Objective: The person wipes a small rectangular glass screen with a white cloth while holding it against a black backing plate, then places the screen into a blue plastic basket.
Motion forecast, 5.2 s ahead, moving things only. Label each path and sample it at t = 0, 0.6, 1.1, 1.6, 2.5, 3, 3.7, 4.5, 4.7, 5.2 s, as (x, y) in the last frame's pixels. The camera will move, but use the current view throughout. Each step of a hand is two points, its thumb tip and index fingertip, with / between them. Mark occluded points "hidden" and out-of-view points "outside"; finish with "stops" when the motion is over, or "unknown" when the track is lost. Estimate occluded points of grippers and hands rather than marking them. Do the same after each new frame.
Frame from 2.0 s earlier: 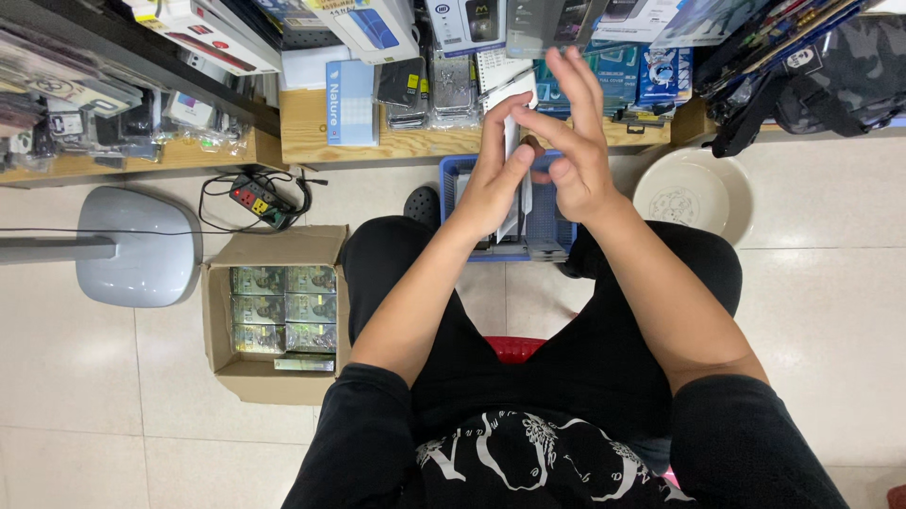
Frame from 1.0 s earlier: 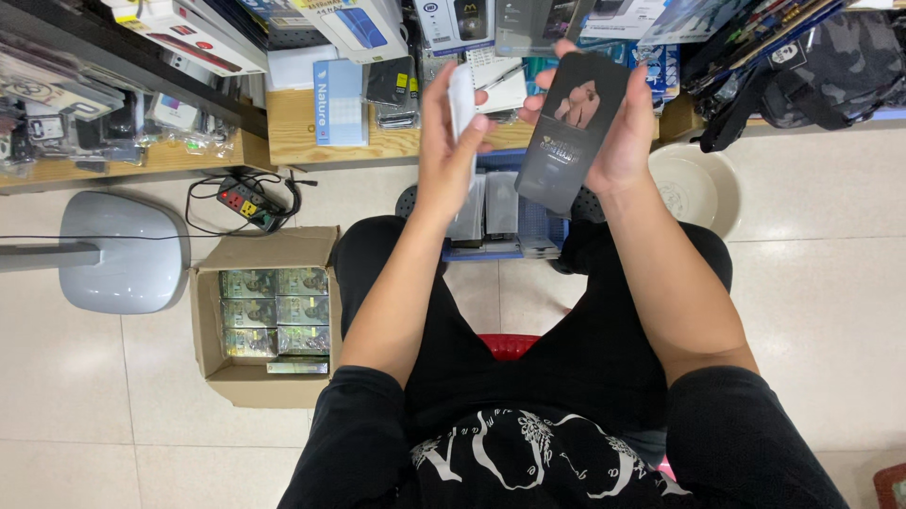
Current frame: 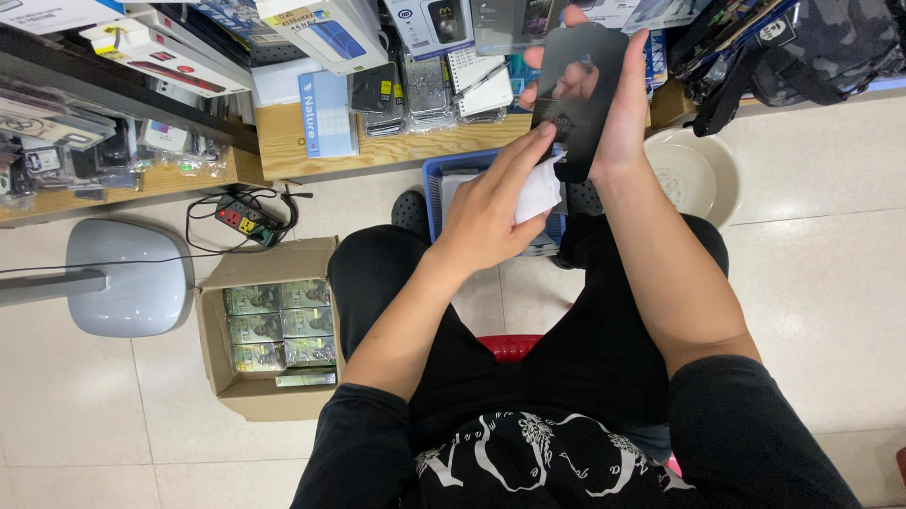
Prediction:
black glass screen protector: (575, 99) (523, 119) (575, 100) (598, 94) (521, 125) (551, 113) (510, 163) (585, 132) (563, 166) (554, 173)
white paper sleeve: (539, 191) (546, 194) (554, 203) (555, 208) (529, 191) (445, 138) (502, 185) (486, 193) (456, 179) (469, 186)
left hand: (538, 210)/(548, 131) (546, 209)/(556, 132) (552, 222)/(570, 145) (541, 223)/(572, 156) (535, 206)/(545, 134) (468, 140)/(442, 87) (511, 148)/(514, 108) (490, 148)/(489, 156) (467, 138)/(461, 148) (480, 157)/(474, 147)
right hand: (644, 39)/(564, 18) (569, 74)/(500, 64) (642, 38)/(563, 29) (659, 32)/(584, 53) (565, 80)/(499, 73) (603, 52)/(537, 36) (547, 65)/(540, 54) (633, 32)/(556, 55) (545, 117)/(504, 132) (530, 132)/(496, 134)

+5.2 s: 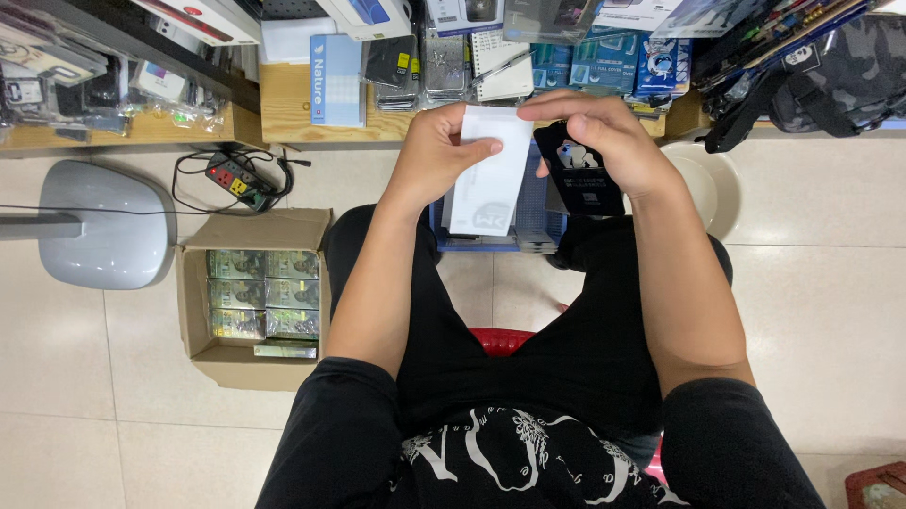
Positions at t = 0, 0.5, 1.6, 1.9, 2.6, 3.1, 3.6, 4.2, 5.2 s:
black glass screen protector: (580, 170) (585, 167) (614, 126) (589, 120) (511, 109) hidden hidden hidden hidden
white paper sleeve: (488, 173) (461, 175) (618, 186) (647, 172) (435, 178) (462, 171) (449, 143) (454, 189) (463, 205)
left hand: (501, 143)/(496, 132) (512, 148)/(514, 117) (547, 184)/(514, 192) (560, 177)/(535, 189) (506, 128)/(482, 149) (510, 130)/(511, 124) (496, 119)/(496, 103) (636, 336)/(614, 335) (560, 233)/(555, 208)
right hand: (564, 124)/(524, 121) (574, 115)/(532, 115) (697, 32)/(594, 42) (663, 34)/(587, 52) (526, 131)/(519, 92) (517, 147)/(516, 113) (512, 138)/(522, 100) (482, 210)/(485, 207) (519, 199)/(528, 200)

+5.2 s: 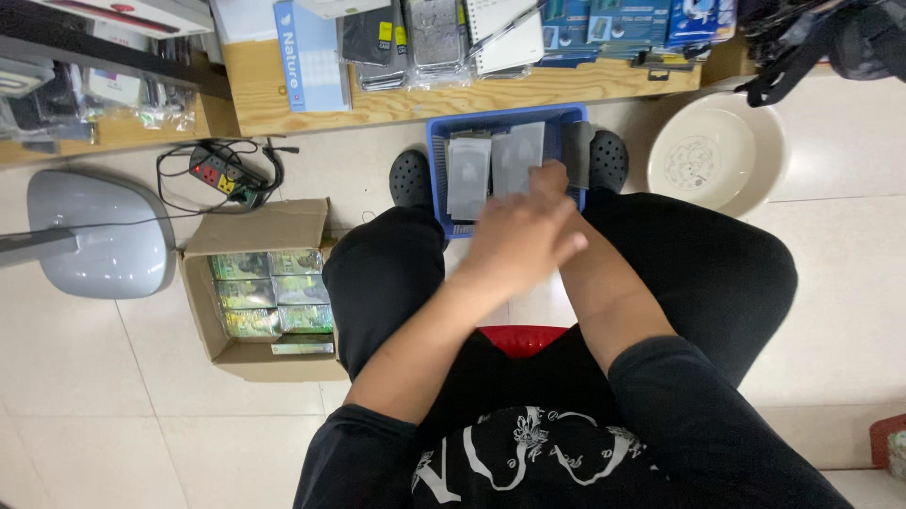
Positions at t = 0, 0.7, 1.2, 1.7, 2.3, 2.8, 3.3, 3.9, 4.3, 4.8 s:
black glass screen protector: hidden hidden (480, 54) (476, 49) (698, 142) (602, 190) (522, 192) (457, 161) (506, 183) (519, 190)
white paper sleeve: (522, 156) (475, 145) (491, 142) (491, 149) (573, 254) (549, 283) (512, 187) (452, 154) (499, 171) (510, 178)
left hand: (582, 242)/(574, 208) (402, 119)/(487, 86) (427, 120)/(531, 119) (415, 123)/(527, 124) (554, 217)/(636, 226) (542, 172)/(637, 190) (471, 151)/(568, 130) (390, 117)/(484, 89) (448, 138)/(531, 125) (477, 146)/(540, 121)
right hand: (528, 166)/(537, 166) (489, 211)/(487, 207) (495, 214)/(494, 202) (513, 207)/(504, 211) (840, 91)/(739, 15) (733, 115)/(633, 79) (670, 170)/(624, 86) (497, 279)/(468, 202) (541, 229)/(540, 128) (529, 238)/(507, 140)

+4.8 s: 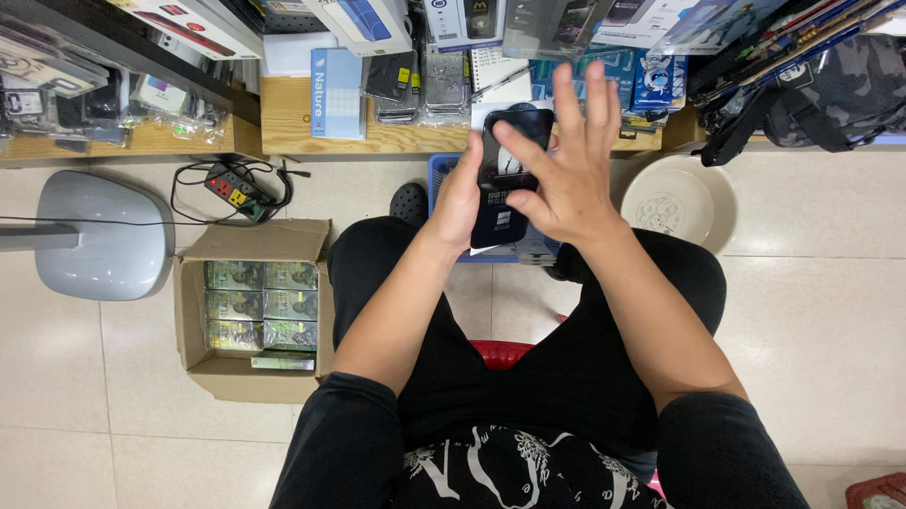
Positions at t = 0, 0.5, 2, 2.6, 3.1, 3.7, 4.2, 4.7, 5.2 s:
black glass screen protector: (507, 177) (486, 159) (492, 167) (436, 139) (490, 169) (471, 162) (486, 167) (419, 125) (413, 128)
white paper sleeve: (500, 177) (483, 157) (484, 164) (429, 136) (484, 166) (471, 159) (486, 163) (416, 122) (413, 126)
left hand: (475, 133)/(526, 125) (451, 114)/(501, 97) (450, 121)/(528, 121) (383, 94)/(429, 54) (461, 120)/(503, 92) (422, 103)/(475, 73) (450, 109)/(505, 112) (368, 83)/(429, 68) (355, 93)/(377, 52)
right hand: (513, 207)/(499, 124) (477, 233)/(471, 148) (557, 178)/(545, 97) (467, 268)/(440, 198) (487, 234)/(469, 157) (530, 202)/(514, 120) (542, 188)/(520, 110) (507, 231)/(463, 172) (486, 239)/(462, 172)

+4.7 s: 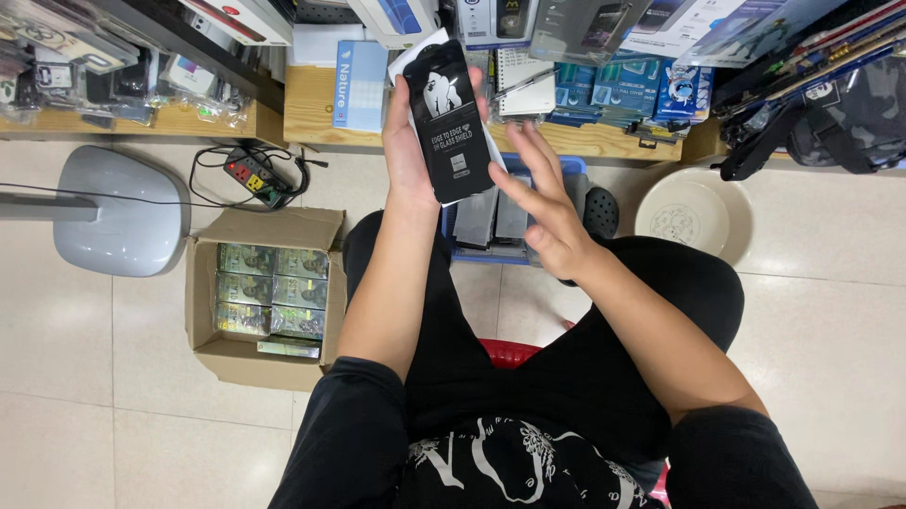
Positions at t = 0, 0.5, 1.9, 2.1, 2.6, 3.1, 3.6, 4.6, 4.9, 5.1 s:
black glass screen protector: (449, 122) (442, 124) (523, 170) (545, 204) (563, 163) (566, 176) (625, 149) (656, 113) (610, 133) (604, 130)
white paper sleeve: (446, 119) (442, 122) (509, 169) (536, 182) (546, 152) (518, 135) (480, 115) (605, 231) (616, 230) (598, 191)
left hand: (403, 77)/(463, 66) (389, 86)/(413, 47) (512, 127)/(538, 102) (546, 158)/(563, 111) (585, 202)/(532, 87) (563, 167)/(522, 80) (516, 136)/(485, 65) (585, 252)/(625, 175) (596, 253)/(651, 177) (584, 218)/(624, 120)
right hand: (532, 230)/(491, 169) (509, 237)/(490, 170) (549, 227)/(511, 166) (590, 196)/(542, 137) (577, 165)/(557, 104) (609, 132)/(569, 91) (703, 110)/(616, 64) (746, 78)/(671, 27) (684, 99)/(611, 59) (663, 105)/(594, 72)

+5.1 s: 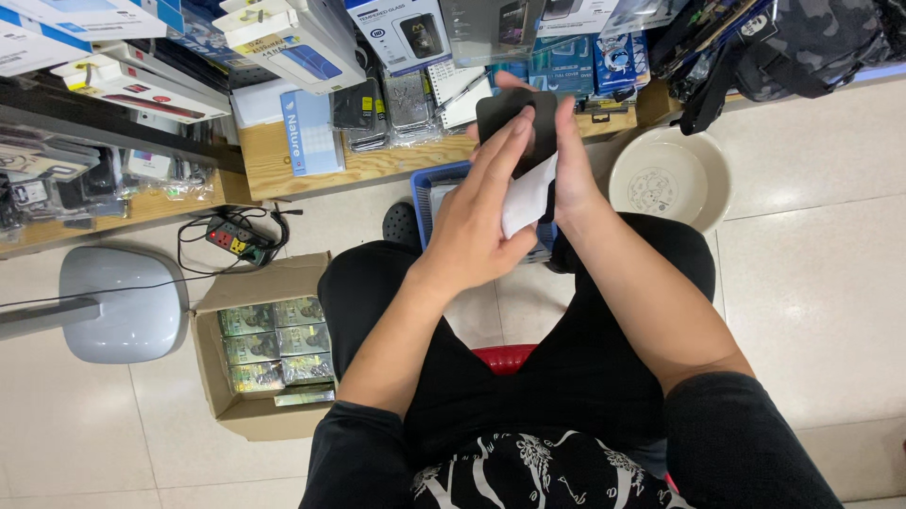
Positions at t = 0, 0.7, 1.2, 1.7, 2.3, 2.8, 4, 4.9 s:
black glass screen protector: (524, 134) (545, 128) (531, 144) (547, 131) (578, 107) (501, 190) (476, 194) (472, 183)
white paper sleeve: (528, 197) (564, 238) (505, 185) (570, 251) (520, 221) (494, 198) (462, 274) (469, 263)
left hand: (526, 223)/(528, 127) (550, 263)/(584, 177) (507, 203)/(504, 106) (557, 271)/(585, 194) (524, 240)/(523, 159) (489, 169)/(483, 123) (440, 179)/(458, 116) (431, 165)/(457, 120)
right hand: (569, 99)/(501, 80) (611, 74)/(538, 51) (578, 90)/(512, 69) (609, 71)/(532, 47) (653, 48)/(577, 21) (483, 137)/(510, 80) (506, 228)/(462, 164) (497, 199)/(484, 115)

